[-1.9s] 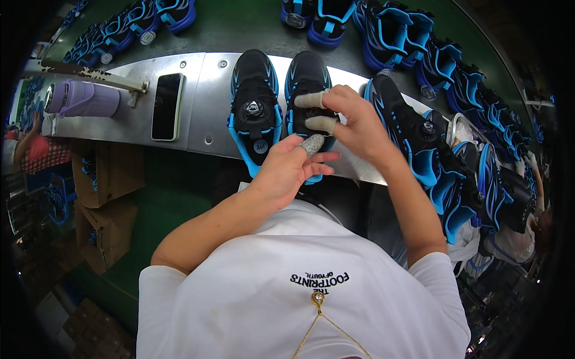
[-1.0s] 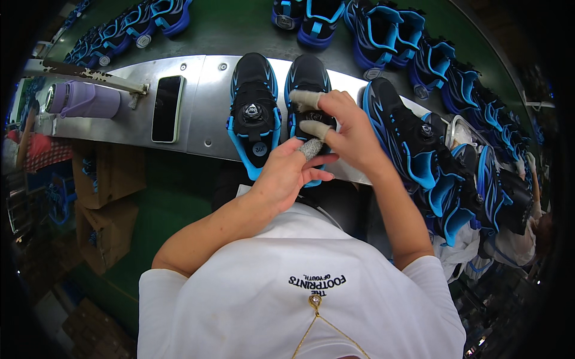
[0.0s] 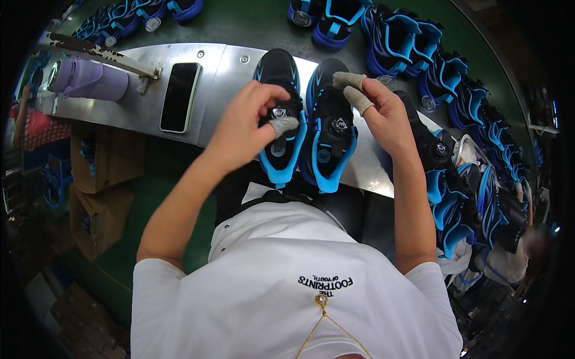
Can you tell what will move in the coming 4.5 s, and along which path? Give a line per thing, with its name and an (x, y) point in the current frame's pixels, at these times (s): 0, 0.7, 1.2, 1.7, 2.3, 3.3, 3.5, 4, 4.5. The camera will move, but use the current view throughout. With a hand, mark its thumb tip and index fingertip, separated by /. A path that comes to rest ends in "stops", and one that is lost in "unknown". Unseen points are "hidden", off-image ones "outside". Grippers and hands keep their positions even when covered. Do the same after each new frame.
black and blue dial sneaker: (280, 112) (279, 112) (276, 112) (276, 111) (278, 114) (279, 114) (279, 111) (202, 61) outside
black and blue dial sneaker: (331, 123) (332, 123) (331, 122) (330, 121) (333, 123) (333, 123) (332, 121) (254, 55) outside
black and blue dial sneaker: (390, 41) (390, 41) (390, 41) (390, 41) (390, 41) (390, 41) (390, 41) (390, 41) (395, 28)
black and blue dial sneaker: (424, 45) (424, 45) (424, 45) (424, 45) (424, 45) (424, 45) (424, 45) (424, 45) (420, 29)
left hand: (286, 127)/(283, 95) (284, 128)/(285, 102) (282, 128)/(293, 97) (275, 127)/(288, 116) (276, 131)/(272, 114) (281, 183)/(301, 160) (295, 191)/(323, 157) (249, 84)/(233, 69) outside
right hand: (349, 92)/(340, 79) (344, 94)/(334, 83) (343, 95)/(333, 85) (317, 105)/(312, 90) (292, 140)/(287, 98) (354, 88)/(349, 67) (334, 136)/(328, 108) (359, 68)/(371, 43) (398, 57)/(416, 50)

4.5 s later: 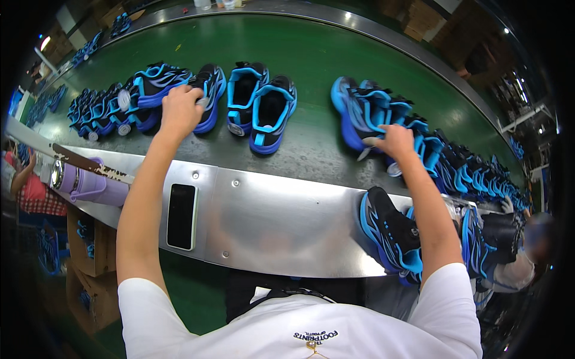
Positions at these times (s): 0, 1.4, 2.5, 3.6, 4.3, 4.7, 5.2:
black and blue dial sneaker: (164, 83) (144, 133) stops
black and blue dial sneaker: (208, 97) (181, 132) stops
black and blue dial sneaker: (244, 94) (274, 236) (276, 228) (284, 237) (282, 238) (288, 243) (278, 240)
black and blue dial sneaker: (272, 113) (315, 238) (317, 239) (323, 244) stops
black and blue dial sneaker: (357, 114) (317, 144) stops
black and blue dial sneaker: (379, 106) (345, 147) stops
left hand: (204, 110)/(203, 100) (269, 232)/(277, 210) (290, 237)/(299, 230) (273, 243)/(289, 220) (281, 244)/(291, 221) (292, 253)/(300, 242) (276, 245)/(274, 231)
right hand: (363, 143)/(378, 128) (329, 230)/(325, 210) (314, 266)/(317, 236) (331, 255)/(320, 244) (324, 257)/(317, 229) (326, 256)/(320, 225) (323, 260)/(316, 234)

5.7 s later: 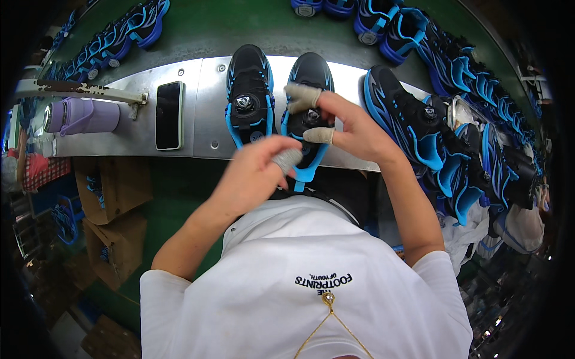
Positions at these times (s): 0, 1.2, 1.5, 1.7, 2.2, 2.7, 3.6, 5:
black and blue dial sneaker: (249, 105) (249, 105) (249, 105) (249, 105) (252, 106) (254, 103) (254, 106) (158, 13)
black and blue dial sneaker: (307, 117) (309, 116) (311, 115) (309, 114) (304, 116) (198, 6) stops
black and blue dial sneaker: (306, 5) (306, 5) (306, 5) (306, 5) (306, 5) (306, 5) (306, 5) (253, 4)
black and blue dial sneaker: (339, 6) (339, 6) (339, 6) (339, 6) (339, 6) (339, 6) (339, 6) outside
left hand: (283, 156)/(295, 146) (305, 145)/(316, 137) (306, 145)/(318, 139) (307, 145)/(318, 139) (257, 116)/(253, 96) (255, 121)/(257, 90) (257, 121)/(265, 103) (274, 19)/(270, 13)
right hand: (306, 133)/(292, 101) (309, 129)/(297, 94) (309, 130)/(298, 101) (311, 129)/(298, 98) (312, 96)/(306, 74) (280, 67)/(273, 56) (266, 76)/(260, 59) (305, 26)/(292, 11)

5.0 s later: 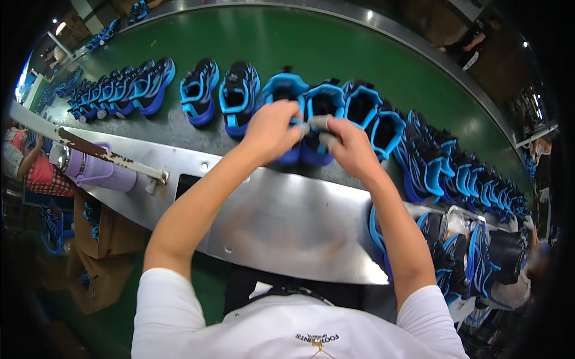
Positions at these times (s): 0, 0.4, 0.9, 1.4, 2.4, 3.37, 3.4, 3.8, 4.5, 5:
black and blue dial sneaker: (282, 112) (277, 220) (282, 230) (284, 230) (290, 241) (294, 238) (295, 238) (296, 241) (297, 239) (301, 247)
black and blue dial sneaker: (322, 118) (326, 219) (325, 232) (324, 232) (330, 243) (335, 239) (335, 239) (339, 243) (338, 239) (340, 243)
left hand: (298, 132)/(295, 125) (272, 280)/(277, 267) (276, 238)/(289, 217) (274, 258)/(295, 241) (301, 249)/(301, 232) (291, 250)/(305, 232) (291, 250)/(304, 231) (296, 252)/(308, 232) (296, 247)/(307, 232) (338, 280)/(341, 261)
right hand: (325, 145)/(316, 127) (337, 288)/(327, 272) (336, 230)/(331, 211) (335, 259)/(321, 241) (341, 254)/(337, 234) (333, 253)/(328, 233) (333, 251)/(329, 231) (340, 254)/(338, 227) (341, 253)/(336, 239) (349, 255)/(341, 241)

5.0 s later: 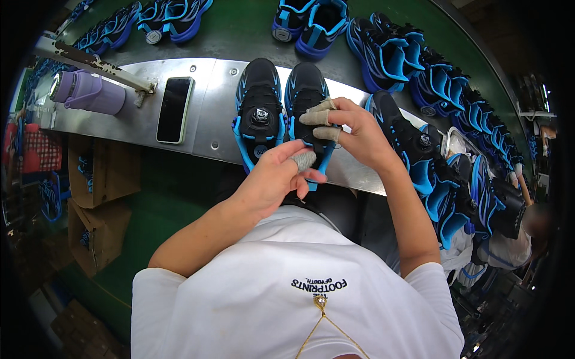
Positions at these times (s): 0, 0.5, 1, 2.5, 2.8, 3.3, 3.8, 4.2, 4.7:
black and blue dial sneaker: (260, 117) (260, 117) (260, 117) (260, 117) (260, 117) (268, 120) (274, 121) (280, 122) (280, 122)
black and blue dial sneaker: (308, 122) (313, 124) (314, 124) (316, 124) (319, 124) (320, 125) (325, 128) (327, 127) (331, 128)
left hand: (308, 162)/(313, 148) (308, 154)/(316, 143) (301, 151)/(308, 142) (307, 143)/(322, 146) (288, 146)/(292, 137) (261, 132)/(278, 108) (271, 139)/(289, 118) (314, 164)/(323, 156) (323, 158)/(331, 153)
right hand: (319, 135)/(307, 118) (321, 136)/(308, 116) (320, 140)/(310, 119) (374, 126)/(378, 101) (353, 131)/(344, 98) (319, 145)/(313, 118) (332, 139)/(331, 100) (345, 144)/(334, 104) (335, 145)/(321, 111)

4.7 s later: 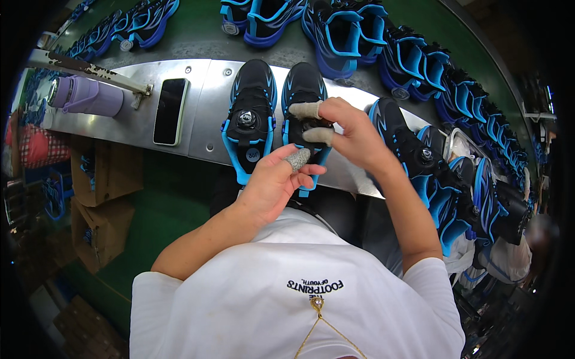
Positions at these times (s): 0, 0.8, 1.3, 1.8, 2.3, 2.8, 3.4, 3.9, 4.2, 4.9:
black and blue dial sneaker: (250, 119) (250, 119) (250, 119) (261, 126) (270, 126) (272, 128) (266, 124) (275, 105) (304, 15) (305, 19)
black and blue dial sneaker: (305, 123) (307, 125) (310, 126) (316, 136) (321, 138) (321, 138) (321, 138) (329, 123) (350, 33) (346, 33)
black and blue dial sneaker: (236, 13) (236, 13) (236, 13) (236, 13) (236, 13) (236, 13) (236, 13) (236, 13) (236, 13) (199, 13)
black and blue dial sneaker: (271, 20) (271, 20) (271, 20) (271, 20) (271, 20) (271, 20) (271, 20) (271, 20) (271, 20) (245, 26)
black and blue dial sneaker: (332, 40) (332, 40) (332, 40) (332, 40) (332, 40) (332, 40) (305, 18) (337, 36) (397, 48) (393, 46)
black and blue dial sneaker: (367, 27) (367, 27) (367, 27) (367, 27) (367, 27) (367, 27) (367, 27) (371, 19) (421, 37) (416, 41)
left hand: (298, 154)/(309, 149) (304, 161)/(316, 153) (308, 160)/(319, 154) (275, 138)/(273, 115) (269, 137)/(277, 104) (273, 136)/(278, 106) (275, 182)/(290, 153) (303, 181)/(307, 158) (330, 69)/(334, 47) (223, 37)/(208, 41)
right hand: (310, 141)/(293, 107) (313, 142)/(299, 112) (314, 143)/(300, 111) (305, 109)/(303, 79) (276, 83)/(270, 63) (280, 83)/(270, 66) (311, 55)/(311, 37) (359, 77)/(356, 51) (416, 89)/(414, 63) (402, 121)/(398, 97)

